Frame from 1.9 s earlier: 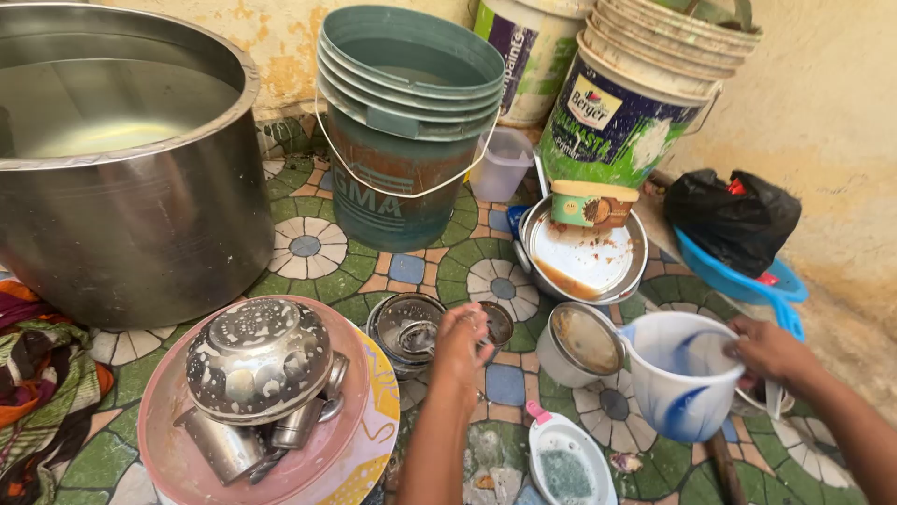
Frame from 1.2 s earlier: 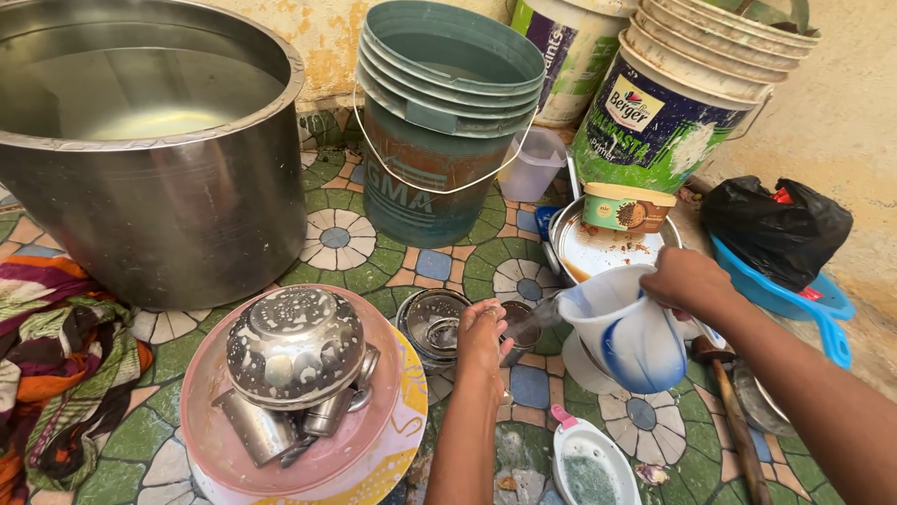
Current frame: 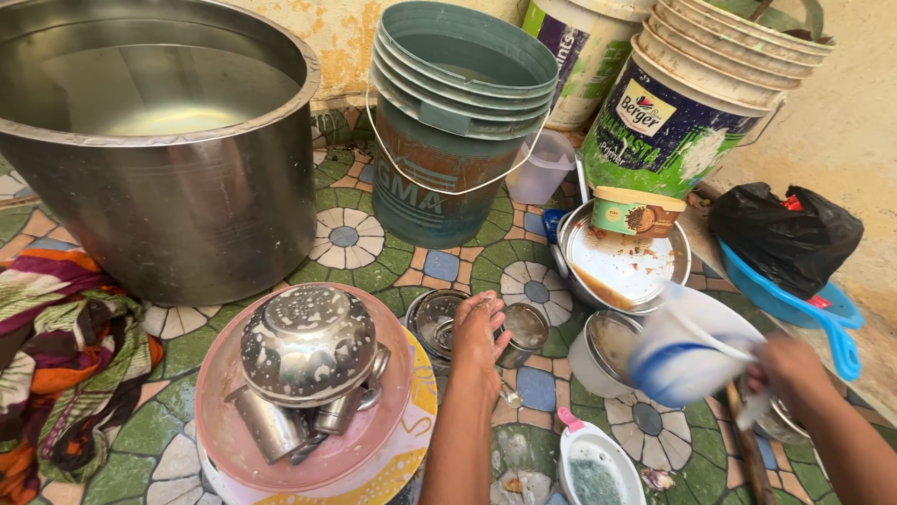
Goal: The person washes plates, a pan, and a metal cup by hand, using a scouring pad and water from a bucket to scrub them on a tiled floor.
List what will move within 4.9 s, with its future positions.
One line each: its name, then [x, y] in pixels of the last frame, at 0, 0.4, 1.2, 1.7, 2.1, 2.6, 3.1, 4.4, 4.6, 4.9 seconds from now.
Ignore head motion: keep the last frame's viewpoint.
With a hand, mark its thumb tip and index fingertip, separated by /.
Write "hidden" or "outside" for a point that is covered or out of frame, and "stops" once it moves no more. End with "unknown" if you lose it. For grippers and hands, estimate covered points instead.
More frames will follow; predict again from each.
white and blue plastic jug: [687, 348] [726, 409] stops
oval green and beige tub: [636, 212] [636, 212] [643, 218] [550, 186] [509, 247] stops
flat steel plate with raised rim: [625, 258] [625, 258] [625, 258] [625, 258] [625, 258] [621, 266] [643, 231] [527, 338] [524, 338] [555, 371]
green scouring pad: [594, 481] [594, 481] hidden hidden hidden hidden hidden [582, 470] [609, 451] [540, 370]
left hand: [487, 303]/[491, 294] [485, 295]/[488, 287] [491, 302]/[489, 300] [495, 291]/[494, 290] [502, 286]/[502, 283] [485, 282]/[486, 278] [496, 257]/[497, 251] [448, 312]/[428, 301] [451, 311]/[438, 298] [481, 326]/[467, 299]
right hand: [746, 352]/[749, 363] [750, 416]/[750, 424] [645, 254]/[668, 209] [558, 236]/[552, 215] [566, 272]/[561, 253] [671, 292]/[693, 269] [687, 232]/[680, 218] [575, 477]/[592, 451] [606, 453]/[623, 433] [588, 386]/[606, 358]

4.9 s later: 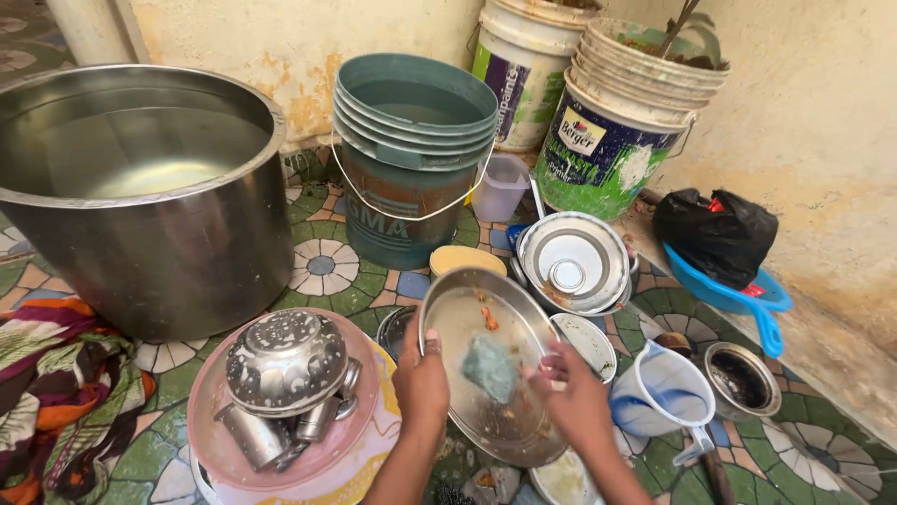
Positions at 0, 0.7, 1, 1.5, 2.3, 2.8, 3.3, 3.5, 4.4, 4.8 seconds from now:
flat steel plate with raised rim: [493, 365] [452, 382] [487, 381] [512, 378] [552, 346] [499, 365] [496, 372] [531, 375] [530, 389] [511, 396]
green scouring pad: [489, 368] [513, 364] [522, 329] [524, 343] [456, 395] [469, 434] [453, 443] [451, 443] [436, 447] [426, 445]
left hand: [431, 333]/[420, 311] [411, 318]/[404, 298] [434, 318]/[424, 292] [426, 332]/[422, 309] [416, 325]/[399, 306] [384, 314]/[370, 287] [378, 304]/[370, 277] [402, 329]/[382, 296] [398, 352]/[383, 315] [403, 347]/[380, 314]
right hand: [531, 378]/[547, 352] [521, 389]/[521, 365] [528, 344]/[527, 313] [533, 356]/[527, 325] [464, 445]/[457, 403] [488, 463]/[471, 432] [470, 482]/[455, 448] [435, 463]/[438, 431] [452, 474]/[444, 436] [444, 465]/[438, 430]

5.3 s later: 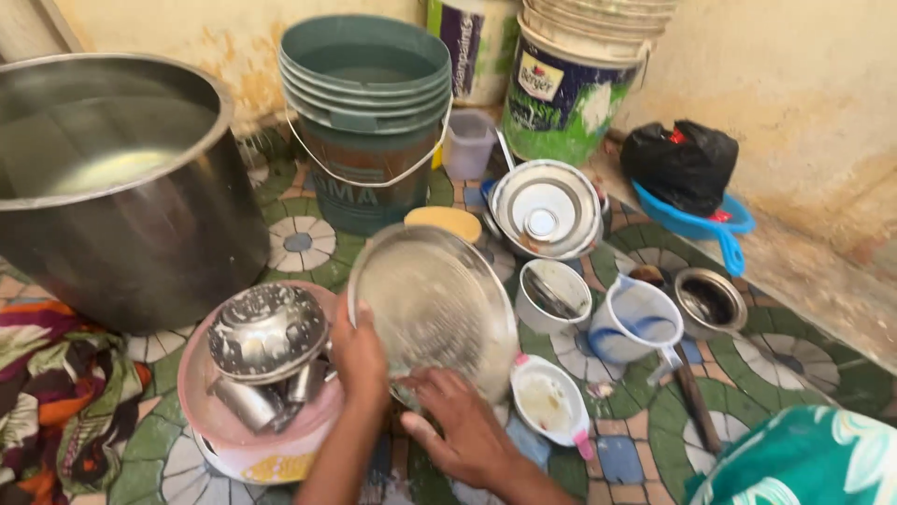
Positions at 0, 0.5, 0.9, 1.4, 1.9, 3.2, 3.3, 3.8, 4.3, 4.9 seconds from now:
flat steel plate with raised rim: [432, 317] [439, 330] [484, 361] [446, 323] [463, 289] [467, 310] [473, 288] [470, 274] [492, 314] [465, 345]
green scouring pad: [404, 393] [417, 383] [427, 340] [472, 401] [570, 203] [486, 238] [513, 246] [520, 267] [549, 229] [503, 266]
left hand: [365, 314]/[357, 289] [368, 307]/[374, 296] [404, 320]/[409, 310] [374, 272]/[372, 270] [462, 231]/[454, 240] [444, 216]/[446, 232] [413, 211]/[423, 227] [407, 216]/[418, 233] [493, 262]/[485, 276] [485, 244]/[473, 262]
right hand: [426, 428]/[421, 387] [452, 398]/[436, 372] [425, 406]/[422, 364] [481, 405]/[475, 382] [542, 199]/[557, 176] [491, 193]/[489, 218] [517, 199]/[499, 220] [519, 237]/[499, 251] [513, 184]/[531, 223] [495, 197]/[500, 227]

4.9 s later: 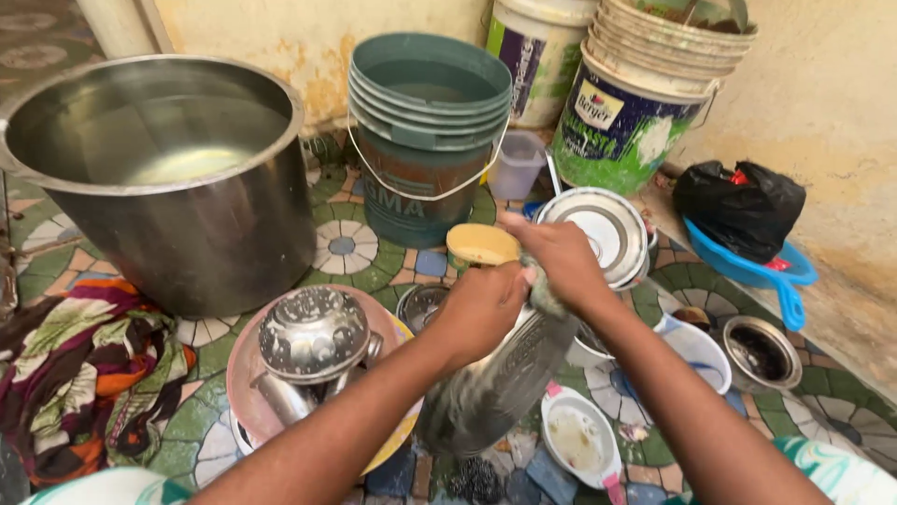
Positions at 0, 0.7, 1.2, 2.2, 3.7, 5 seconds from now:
flat steel plate with raised rim: [502, 368] [450, 180] [411, 249] [400, 269] stops
green scouring pad: [542, 290] [573, 315] [630, 328] hidden [618, 247] [560, 288]
small round steel cup: [584, 245] [584, 245] [584, 245] [581, 251] [561, 275] [545, 332]
left hand: [532, 269]/[516, 285] [453, 212]/[441, 187] [407, 263]/[402, 247] [429, 211]/[423, 207] [534, 238]/[555, 236] [513, 281]/[529, 301]
right hand: [542, 220]/[543, 250] [562, 319]/[588, 352] [619, 332]/[624, 327] [581, 272]/[578, 242] [583, 277]/[589, 255] [558, 283]/[544, 281]

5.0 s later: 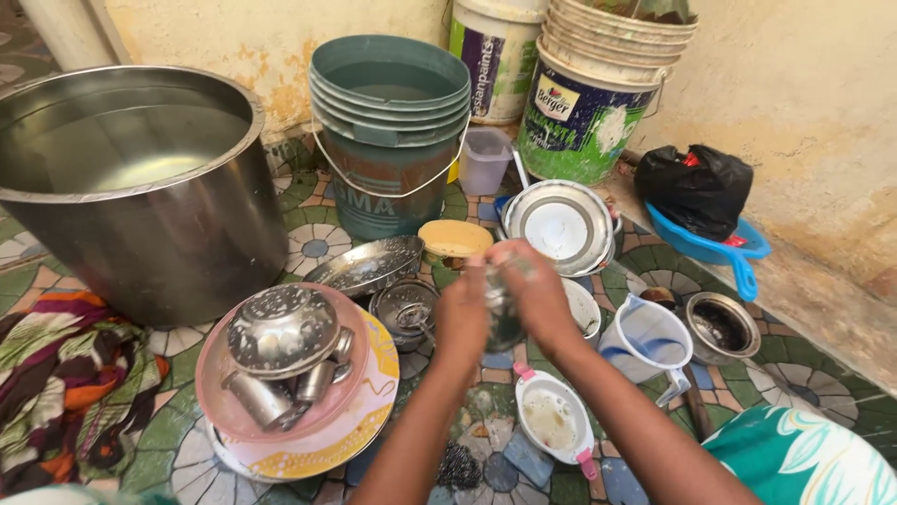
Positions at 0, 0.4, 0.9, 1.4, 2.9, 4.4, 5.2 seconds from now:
green scouring pad: [516, 267] [528, 256] [482, 295] [526, 262] [440, 318] [619, 240] [580, 204]
small round steel cup: [500, 309] [514, 300] [512, 306] [509, 312] [435, 321] hidden hidden
deep steel plate with wide rim: [558, 227] [558, 227] [558, 227] [558, 227] [558, 227] [553, 230] [564, 194]
left hand: [471, 262]/[489, 283] [487, 270]/[514, 279] [457, 269]/[486, 268] [480, 263]/[507, 273] [432, 279]/[451, 279] [419, 206]/[410, 201] [457, 216]/[451, 208]
right hand: [513, 261]/[501, 261] [525, 243]/[509, 256] [491, 275]/[489, 257] [506, 251]/[508, 247] [444, 350]/[447, 327] [606, 248]/[622, 239] [592, 206]/[586, 187]

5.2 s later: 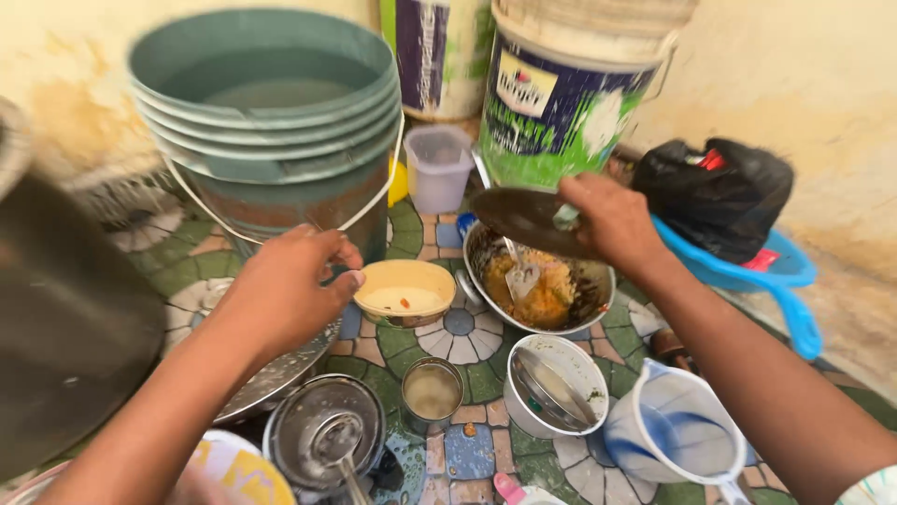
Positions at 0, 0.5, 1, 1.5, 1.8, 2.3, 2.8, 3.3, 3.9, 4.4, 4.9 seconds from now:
green scouring pad: [568, 217] [714, 352] [608, 495] outside outside outside outside outside outside outside outside
deep steel plate with wide rim: [540, 224] [569, 294] [381, 414] outside outside [413, 496] [395, 499] outside outside outside [308, 485]
left hand: [359, 280]/[350, 264] [369, 358]/[329, 342] [280, 469]/[273, 413] outside/[355, 459] outside/[316, 459] [278, 461]/[316, 456] [258, 464]/[312, 456] [262, 488]/[312, 448] outside/[302, 475] [202, 504]/[249, 440] [147, 476]/[216, 422]
right hand: [587, 219]/[575, 193] [662, 346]/[678, 334] [555, 500]/[571, 477] outside/[462, 436] outside outside outside outside outside outside outside

